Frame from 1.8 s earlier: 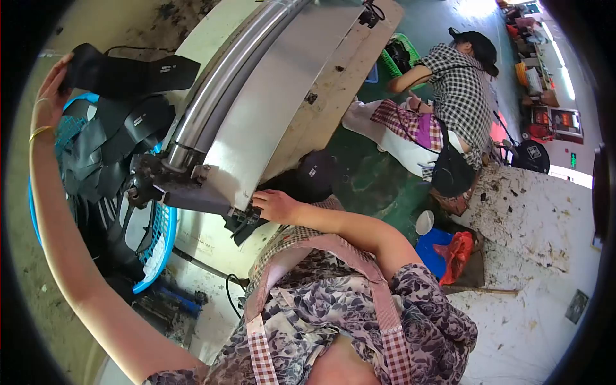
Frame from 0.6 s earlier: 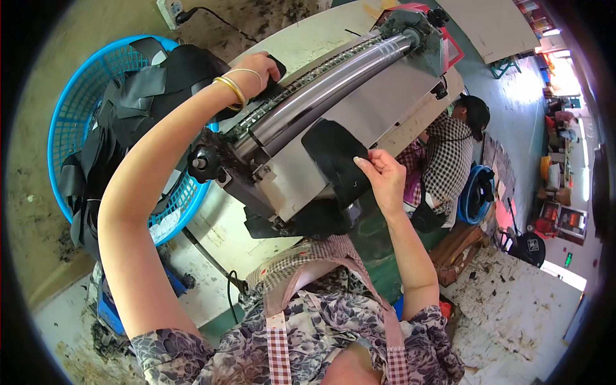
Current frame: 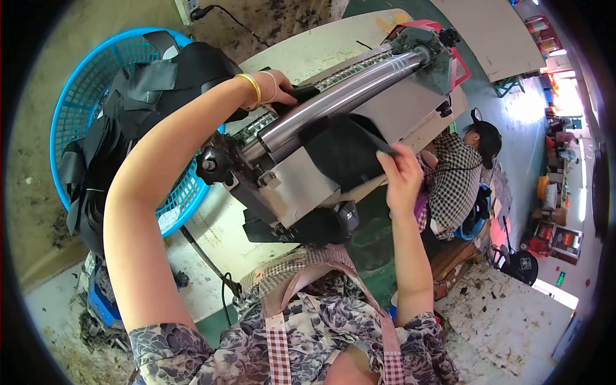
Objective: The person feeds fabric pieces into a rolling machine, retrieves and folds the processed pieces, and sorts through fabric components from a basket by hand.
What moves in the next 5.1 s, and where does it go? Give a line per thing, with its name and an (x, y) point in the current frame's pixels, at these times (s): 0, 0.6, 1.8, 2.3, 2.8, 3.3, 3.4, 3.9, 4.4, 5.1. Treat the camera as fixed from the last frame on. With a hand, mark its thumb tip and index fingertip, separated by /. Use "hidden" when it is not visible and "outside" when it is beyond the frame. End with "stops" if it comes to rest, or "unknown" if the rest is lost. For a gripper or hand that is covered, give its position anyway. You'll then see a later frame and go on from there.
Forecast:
black fabric piece: (316, 120) (295, 85) hidden hidden hidden hidden hidden hidden hidden hidden
black fabric piece: (350, 154) (336, 163) (299, 91) hidden hidden hidden hidden hidden hidden hidden
black fabric piece: hidden hidden hidden hidden (352, 163) (309, 91) (292, 71) (296, 88) (237, 52) hidden
black fabric piece: hidden hidden hidden hidden hidden (360, 176) (355, 174) (340, 142) (314, 88) (293, 74)
left hand: (286, 99)/(289, 89) (266, 80)/(283, 81) (256, 36)/(280, 3) (145, 55)/(135, 30) (300, 88)/(300, 90) (269, 34)/(288, 14) (246, 11)/(263, 1) (294, 88)/(288, 86) (203, 26)/(203, 21) (278, 107)/(277, 89)
right hand: (377, 155)/(383, 149) (357, 156)/(361, 151) (291, 242)/(290, 228) (301, 245)/(292, 242) (372, 158)/(373, 152) (374, 175)/(380, 161) (368, 172)/(376, 156) (339, 213)/(349, 202) (307, 251)/(303, 236) (292, 226)/(289, 212)

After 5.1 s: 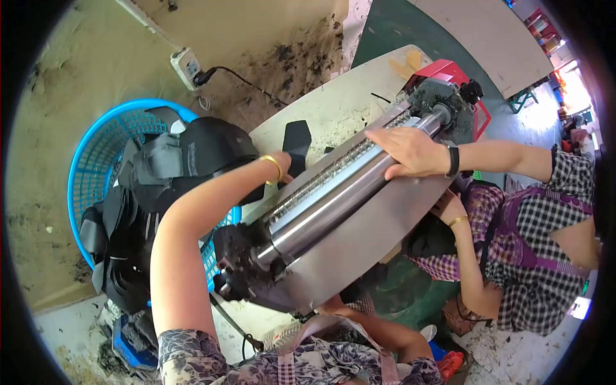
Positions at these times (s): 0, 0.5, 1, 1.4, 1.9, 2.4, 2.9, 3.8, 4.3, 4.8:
black fabric piece: (295, 146) (299, 153) (193, 154) (204, 208) hidden hidden hidden hidden hidden hidden
black fabric piece: hidden hidden hidden (316, 335) (317, 329) (319, 331) (367, 299) (385, 253) (361, 262) (305, 153)
left hand: (284, 183)/(282, 162) (290, 163)/(286, 148) (170, 159)/(181, 145) (181, 234)/(187, 225) (196, 159)/(200, 169) (187, 170)/(193, 179) (165, 300)/(171, 304) (328, 197)/(276, 179) (317, 201)/(308, 197) (204, 61)/(217, 37)
right hand: (304, 294)/(301, 281) (314, 300)/(311, 288) (332, 318)/(327, 315) (337, 332)/(332, 328) (338, 328)/(335, 325) (340, 329)/(338, 327) (381, 300)/(384, 297) (398, 267)/(398, 256) (382, 253)/(389, 238) (309, 301)/(304, 290)

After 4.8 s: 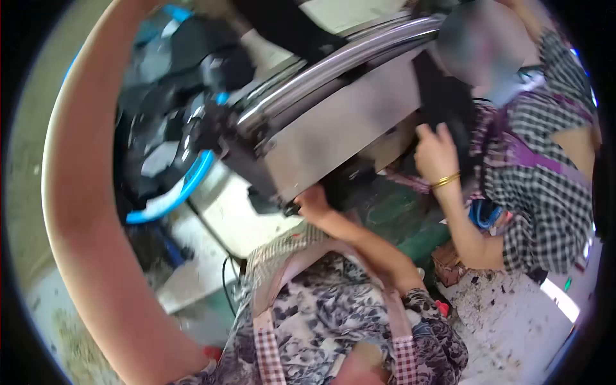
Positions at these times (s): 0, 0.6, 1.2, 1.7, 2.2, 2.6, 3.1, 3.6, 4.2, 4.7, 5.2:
black fabric piece: (284, 24) outside hidden hidden hidden hidden hidden hidden hidden hidden hidden
black fabric piece: hidden (322, 208) (346, 126) outside outside hidden hidden hidden hidden hidden hidden
black fabric piece: hidden hidden hidden hidden outside (394, 206) (394, 243) (362, 181) (326, 104) (276, 29) hidden
left hand: outside outside (291, 65)/(287, 59) outside unknown
right hand: (292, 198)/(287, 185) (329, 220)/(327, 214) (378, 161)/(381, 150) (359, 99)/(361, 85) (496, 1)/outside (412, 208)/(414, 201) (406, 234)/(409, 241) (381, 175)/(383, 169) (345, 154)/(351, 149) (290, 197)/(285, 192) (368, 124)/(370, 122)

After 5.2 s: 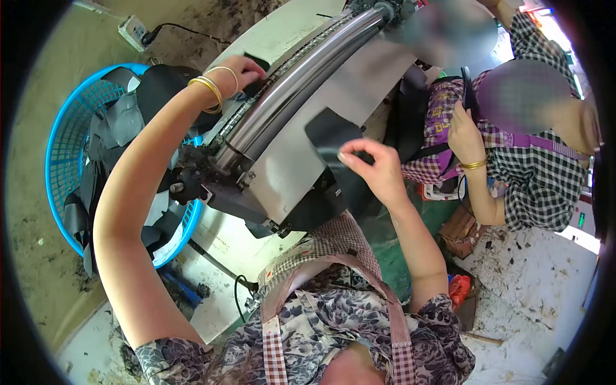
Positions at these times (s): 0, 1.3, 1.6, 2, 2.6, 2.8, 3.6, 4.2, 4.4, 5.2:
black fabric piece: (340, 159) (156, 33) hidden hidden hidden hidden hidden hidden hidden hidden
black fabric piece: hidden (344, 226) (337, 178) (303, 136) (165, 74) hidden hidden hidden hidden hidden
black fabric piece: hidden hidden hidden hidden hidden (318, 220) (290, 135) outside outside (269, 94)
left hand: (254, 76)/(258, 74) (142, 19)/(155, 13) (211, 63)/(226, 63) (242, 90)/(236, 77) (98, 75)/(91, 59) (116, 91)/(112, 86) (217, 61)/(217, 59) unknown
right hand: (343, 157)/(345, 153) (356, 212)/(354, 207) (353, 177)/(351, 169) (349, 174)/(351, 164) (281, 236)/(278, 228) (342, 228)/(348, 226) (315, 216)/(314, 210) (345, 111)/(393, 21) (418, 40)/(413, 24) (294, 218)/(291, 211)

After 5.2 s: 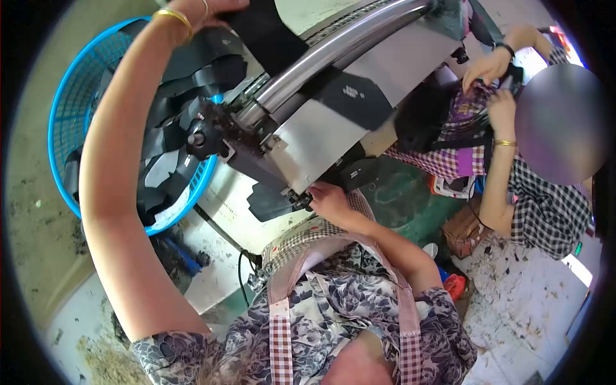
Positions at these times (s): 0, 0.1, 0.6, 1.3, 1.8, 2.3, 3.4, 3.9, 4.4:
black fabric piece: (300, 63) (266, 34) outside hidden hidden hidden hidden hidden hidden
black fabric piece: hidden hidden (350, 170) (297, 42) (292, 41) hidden hidden hidden hidden
black fabric piece: hidden hidden hidden (362, 167) (334, 113) (260, 25) hidden hidden hidden
black fabric piece: hidden hidden hidden hidden hidden hidden (348, 108) (255, 20) hidden
black fabric piece: hidden hidden hidden hidden hidden hidden hidden (356, 162) (313, 81)
left hand: outside outside outside outside (280, 58)/(273, 45) unknown
right hand: (308, 193)/(306, 185) (290, 190)/(287, 182) (375, 168)/(379, 158) (384, 163)/(384, 157) (362, 175)/(363, 168) (295, 204)/(294, 198) (373, 100)/(376, 90) (376, 170)/(377, 159) (403, 130)/(404, 97)

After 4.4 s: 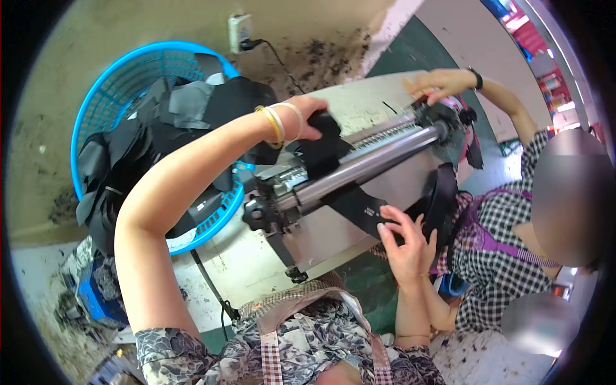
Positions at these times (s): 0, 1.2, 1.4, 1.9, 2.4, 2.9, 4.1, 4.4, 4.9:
stack of black fabric pieces: (221, 108) (218, 123) (215, 128) (216, 125) (227, 129) stops
black fabric piece: hidden (173, 182) (173, 182) (173, 182) (185, 186) (175, 135) (168, 154) (168, 154) hidden
black fabric piece: hidden (148, 229) (148, 229) (148, 229) (148, 229) (148, 229) (158, 240) (151, 271) (229, 328)
left hand: (316, 137)/(326, 114) (208, 129)/(204, 142) (213, 122)/(205, 139) (213, 131)/(195, 144) (171, 190)/(161, 189) (151, 209)/(152, 200) (155, 258)/(138, 251) (176, 285)/(178, 268) (219, 308)/(231, 299)
right hand: (385, 228)/(390, 209) (188, 117)/(202, 90) (194, 123)/(197, 96) (201, 110)/(194, 98) (191, 178)/(193, 171) (169, 115)/(172, 107) (169, 237)/(171, 224) (175, 286)/(183, 279) (238, 302)/(238, 291)

